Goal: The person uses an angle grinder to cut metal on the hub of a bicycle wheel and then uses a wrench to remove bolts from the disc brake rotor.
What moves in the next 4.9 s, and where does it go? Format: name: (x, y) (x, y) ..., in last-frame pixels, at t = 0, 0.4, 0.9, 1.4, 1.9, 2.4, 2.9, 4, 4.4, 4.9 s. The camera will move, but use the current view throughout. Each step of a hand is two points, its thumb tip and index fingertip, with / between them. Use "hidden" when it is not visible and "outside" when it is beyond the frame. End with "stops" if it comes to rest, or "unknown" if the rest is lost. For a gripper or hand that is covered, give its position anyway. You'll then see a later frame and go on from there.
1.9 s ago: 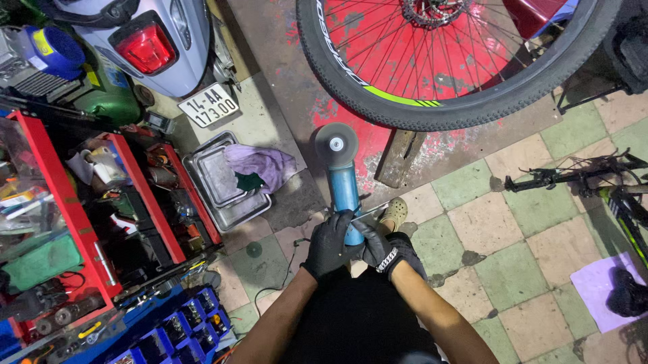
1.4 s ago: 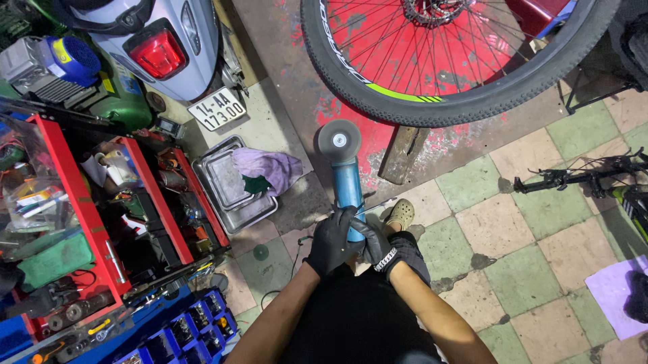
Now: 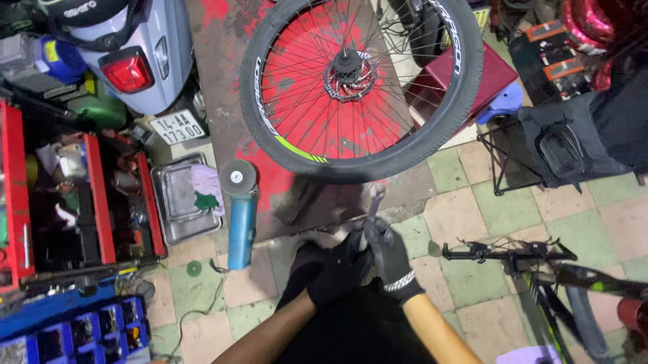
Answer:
silver combination wrench: (371, 217) (413, 170) (384, 107) (381, 101) (375, 108) (374, 108) (372, 111) (380, 114) (378, 103) (377, 109)
left hand: (368, 256)/(361, 227) (360, 198)/(355, 191) (348, 106)/(338, 98) (344, 79)/(336, 82) (347, 77)/(340, 82) (343, 87)/(337, 104) (349, 91)/(339, 98) (347, 98)/(342, 97) (346, 111)/(334, 108) (346, 111)/(335, 109)
right hand: (369, 229)/(361, 222) (414, 168)/(402, 174) (379, 103)/(379, 115) (384, 102)/(382, 111) (373, 107)/(371, 116) (373, 109)/(371, 115) (376, 114)/(375, 117) (370, 111)/(372, 119) (370, 100)/(378, 111) (374, 109)/(379, 116)

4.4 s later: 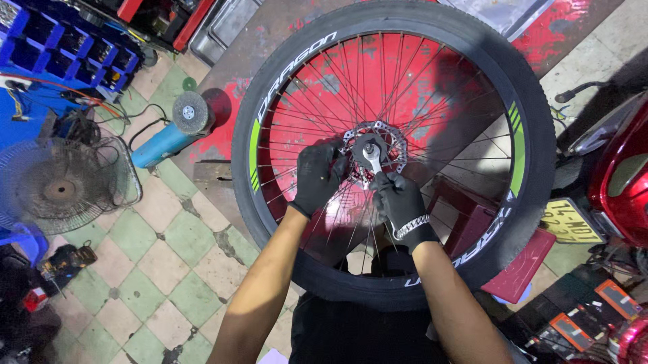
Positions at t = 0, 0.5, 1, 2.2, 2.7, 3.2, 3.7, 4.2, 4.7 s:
blue angle grinder: (171, 134) (171, 134) (171, 134) (171, 134) (171, 134) (171, 134) (200, 107) (165, 129) (166, 161)
silver combination wrench: (383, 185) (381, 186) (381, 188) (378, 184) (332, 211) (188, 202) (179, 125) hidden hidden
left hand: (343, 159)/(339, 144) (342, 160)/(340, 146) (343, 160)/(338, 148) (342, 160)/(334, 146) (305, 197)/(298, 185) (194, 206)/(195, 214) (184, 144)/(172, 107) (108, 179)/(123, 139) (78, 172)/(131, 136)
right hand: (379, 175)/(374, 189) (378, 183)/(374, 192) (378, 179)/(373, 191) (374, 177)/(372, 190) (334, 205)/(326, 200) (230, 209)/(230, 199) (241, 143)/(241, 131) (191, 127)/(194, 109) (178, 162)/(194, 147)

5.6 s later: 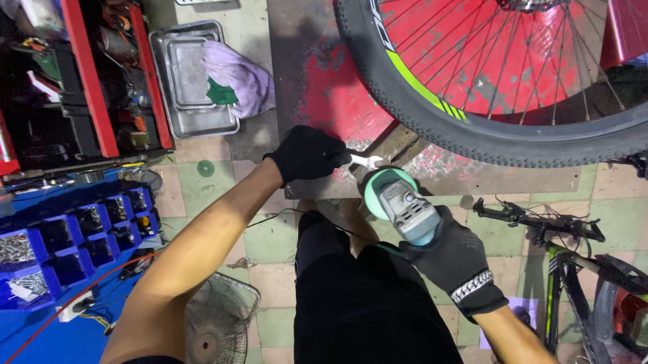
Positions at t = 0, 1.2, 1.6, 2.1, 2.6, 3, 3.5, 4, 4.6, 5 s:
blue angle grinder: (403, 210) (384, 205) (386, 203) (385, 203) (385, 203) (400, 217) (393, 211) (384, 210) stops
silver combination wrench: (349, 158) (342, 155) (343, 155) (342, 155) (343, 155) (345, 163) (344, 172) stops
left hand: (346, 159)/(338, 159) (340, 157)/(335, 152) (340, 159)/(337, 154) (341, 160)/(334, 156) (339, 161)/(336, 154) (340, 169)/(344, 160) (334, 181)/(340, 169) (328, 185)/(337, 165) (335, 180)/(341, 168) (332, 180)/(341, 167)
right hand: (404, 247)/(429, 216) (382, 240)/(407, 210) (382, 241)/(411, 210) (381, 240)/(410, 210) (379, 242)/(408, 215) (391, 254)/(419, 225) (386, 244)/(414, 213) (377, 245)/(402, 220) stops

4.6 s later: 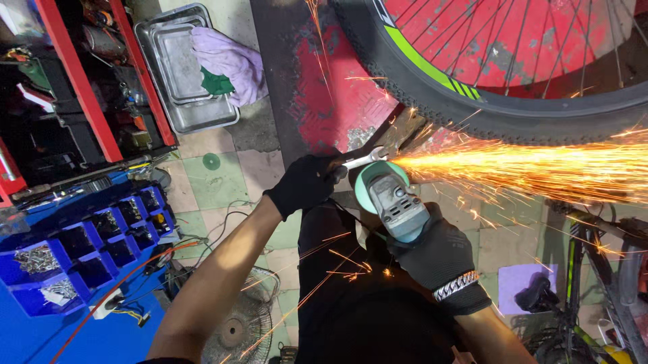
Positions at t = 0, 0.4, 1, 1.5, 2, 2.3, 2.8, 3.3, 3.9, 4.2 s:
left hand: (343, 174)/(349, 160) (341, 173)/(349, 159) (343, 174)/(346, 165) (337, 174)/(348, 166) (334, 174)/(337, 168) (332, 183)/(346, 162) (336, 184)/(335, 178) (344, 175)/(353, 165) (337, 175)/(345, 158) (340, 175)/(350, 164)
right hand: (386, 239)/(419, 210) (386, 236)/(418, 209) (385, 236)/(420, 210) (390, 248)/(420, 218) (376, 239)/(413, 210) (375, 238)/(408, 212) (376, 236)/(411, 216) (381, 237)/(416, 216) (377, 229)/(415, 210) (376, 230)/(420, 207)

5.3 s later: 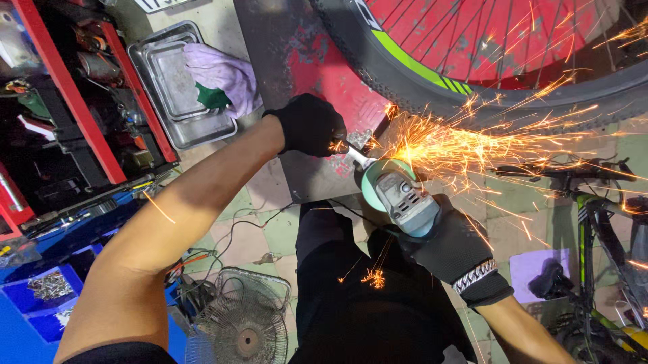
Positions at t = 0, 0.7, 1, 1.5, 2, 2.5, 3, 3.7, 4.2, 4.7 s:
blue angle grinder: (403, 200) (400, 200) (397, 200) (393, 199) (425, 220) (401, 204) (391, 200) (388, 196) (388, 198) (390, 202)
left hand: (339, 151)/(334, 142) (332, 145)/(323, 141) (340, 151)/(330, 135) (336, 150)/(329, 144) (339, 149)/(319, 146) (336, 151)/(329, 148) (332, 150)/(332, 146) (335, 151)/(329, 146) (337, 148)/(328, 143) (338, 147)/(323, 143)
right hand: (399, 239)/(428, 206) (397, 238)/(424, 202) (395, 235)/(420, 206) (398, 233)/(420, 206) (416, 258)/(444, 225) (406, 244)/(426, 210) (397, 235)/(420, 200) (391, 230)/(416, 199) (390, 235)/(412, 203) (390, 238)/(415, 208)

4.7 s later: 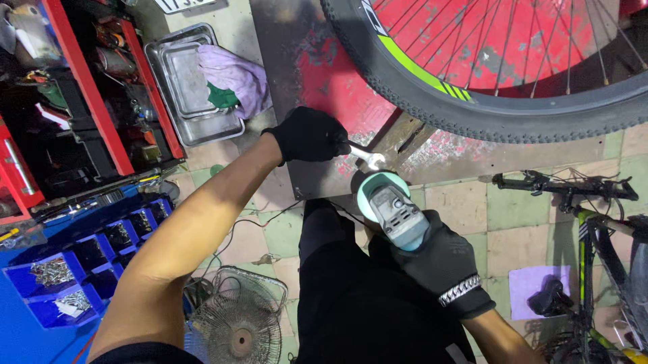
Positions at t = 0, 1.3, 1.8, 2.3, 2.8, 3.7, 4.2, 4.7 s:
blue angle grinder: (394, 211) (390, 198) (400, 198) (399, 200) (395, 193) (410, 201) (400, 192) (413, 197)
right hand: (392, 246)/(419, 219) (388, 233)/(416, 209) (397, 234)/(424, 206) (395, 233)/(424, 206) (392, 231)/(417, 197) (400, 235)/(435, 211) (393, 228)/(430, 199) (401, 234)/(433, 208)

